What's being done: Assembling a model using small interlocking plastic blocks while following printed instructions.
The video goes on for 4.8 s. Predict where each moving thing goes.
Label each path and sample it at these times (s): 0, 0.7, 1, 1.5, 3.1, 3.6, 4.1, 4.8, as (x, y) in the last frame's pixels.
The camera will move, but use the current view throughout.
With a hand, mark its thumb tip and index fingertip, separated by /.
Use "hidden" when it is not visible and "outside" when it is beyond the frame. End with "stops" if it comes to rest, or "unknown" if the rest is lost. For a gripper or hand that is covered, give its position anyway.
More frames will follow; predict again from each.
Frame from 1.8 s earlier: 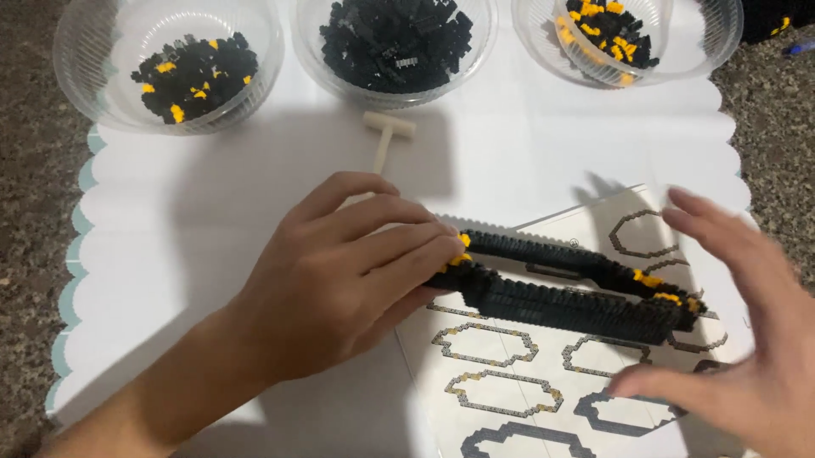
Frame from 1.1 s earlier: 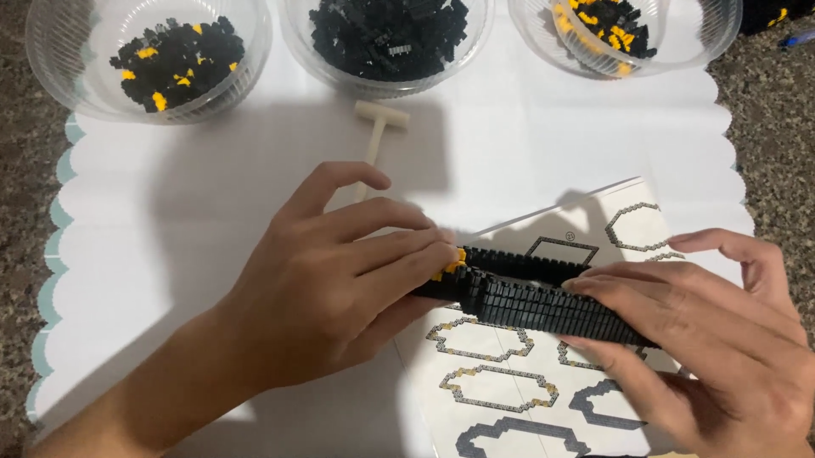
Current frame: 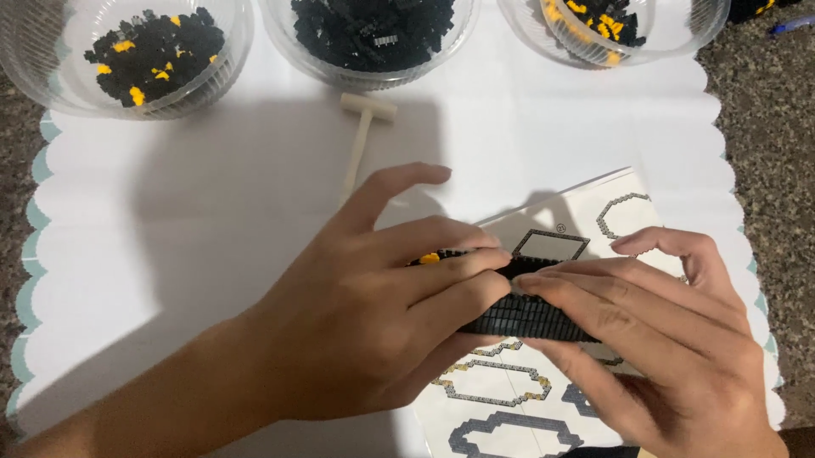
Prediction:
black and yellow block ring assembly: (528, 295) (519, 280) (516, 273) (522, 282) (526, 296) (521, 305) (555, 315) (580, 354)
left hand: (507, 320)/(500, 289) (499, 289)/(487, 269) (503, 315)/(483, 257) (518, 322)/(491, 268) (471, 321)/(523, 286) (461, 342)/(521, 297) (482, 392)/(539, 310) outside/(630, 428)
right hand: (533, 338)/(533, 288) (509, 324)/(515, 278) (517, 315)/(525, 266) (537, 317)/(533, 273) unknown

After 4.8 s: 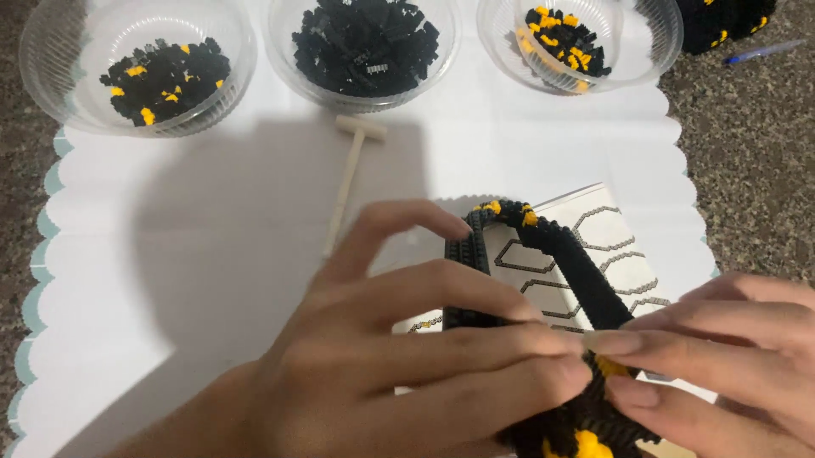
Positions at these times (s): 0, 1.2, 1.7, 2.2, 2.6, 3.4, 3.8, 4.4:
black and yellow block ring assembly: (541, 331) (547, 350) (580, 362) (479, 333) (487, 325) (494, 309) stops
left hand: (525, 403)/(565, 371) (588, 368)/(589, 384) (533, 357)/(548, 313) (509, 326)/(499, 337) (466, 371)/(452, 310) (403, 304)/(417, 264) (403, 299)/(417, 263) (404, 299)/(413, 255)
right hand: (627, 412)/(606, 380) (620, 454)/(612, 394) (615, 431)/(632, 375) (540, 398)/(554, 340) (559, 382)/(561, 334) (587, 361)/(587, 313) (589, 360)/(594, 309) (595, 356)/(600, 308)

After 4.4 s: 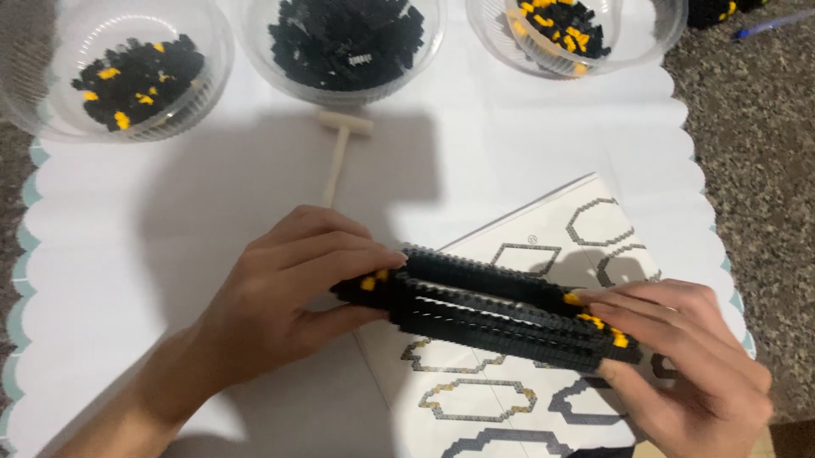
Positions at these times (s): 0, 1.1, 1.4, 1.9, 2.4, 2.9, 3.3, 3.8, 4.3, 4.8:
black and yellow block ring assembly: (484, 309) (540, 368) (537, 360) (538, 356) (539, 353) (542, 347) (554, 362) (584, 381) (533, 366) (528, 349)
left hand: (387, 305)/(395, 259) (480, 422)/(495, 376) (482, 419)/(497, 365) (532, 415)/(528, 374) (509, 379)/(523, 373) (492, 396)/(512, 341) (477, 372)/(515, 358) (503, 403)/(507, 342) (517, 457)/(563, 413) (535, 406)/(566, 400)
right hand: (593, 359)/(599, 307) outside/(565, 359) (544, 442)/(554, 358) (524, 417)/(544, 351) (535, 386)/(530, 341) (534, 390)/(534, 336) (532, 424)/(559, 336) (609, 444)/(617, 355) (632, 446)/(603, 363) outside/(582, 378)

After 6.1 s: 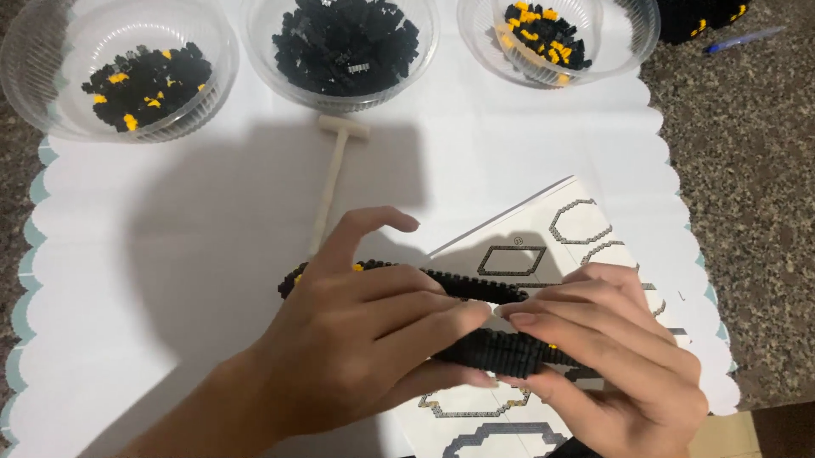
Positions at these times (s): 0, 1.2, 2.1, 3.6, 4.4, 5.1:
black and yellow block ring assembly: (439, 318) (452, 312) (462, 322) (473, 319) (494, 310) (464, 293)
left hand: (486, 344)/(467, 320) (452, 329)/(447, 310) (465, 313)/(455, 325) (453, 351)/(461, 315) (459, 326)/(449, 298) (502, 329)/(503, 319)
right hand: (508, 377)/(518, 317) (501, 358)/(519, 312) (491, 362)/(493, 318) (491, 362)/(505, 295) (529, 354)/(546, 303) (510, 357)/(514, 318)

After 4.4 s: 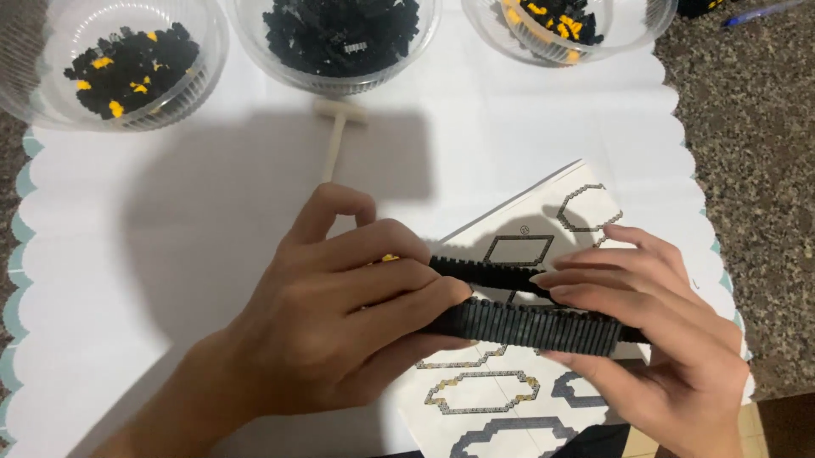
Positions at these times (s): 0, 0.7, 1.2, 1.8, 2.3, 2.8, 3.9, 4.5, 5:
black and yellow block ring assembly: (503, 305) (472, 288) (499, 312) (481, 312) (457, 296) (450, 301) (463, 287) (470, 286) (464, 279)
left hand: (467, 324)/(455, 294) (515, 329)/(515, 317) (505, 339)/(500, 303) (555, 356)/(544, 328) (527, 333)/(527, 315) (520, 327)/(534, 312) (432, 296)/(415, 269) (434, 297)/(421, 267) (438, 297)/(426, 263)
right hand: (541, 350)/(559, 296) (522, 357)/(525, 314) (542, 374)/(571, 310) (533, 378)/(560, 315) (522, 366)/(552, 304) (526, 364)/(550, 308) (549, 329)/(563, 285) (528, 339)/(546, 285) (543, 334)/(543, 286)

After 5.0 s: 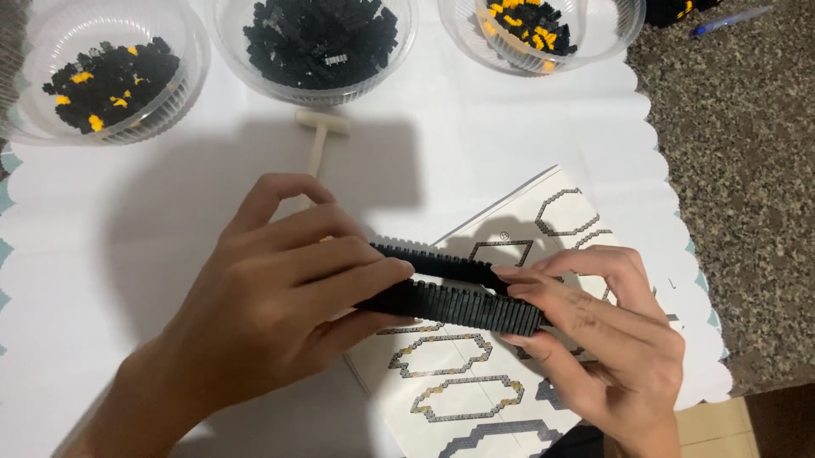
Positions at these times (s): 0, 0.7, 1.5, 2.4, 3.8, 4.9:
black and yellow block ring assembly: (439, 288) (504, 333) (548, 374) (533, 363) (491, 346) (563, 394)
left hand: (412, 306)/(400, 273) (499, 379)/(471, 365) (540, 426)/(549, 392) (512, 449)/(529, 389) (516, 441)/(504, 359) outside/(611, 444)
right hand: (518, 340)/(517, 292) (517, 377)/(561, 297) (553, 439)/(570, 352) (548, 427)/(564, 351) (503, 398)/(538, 342) (590, 432)/(643, 362)

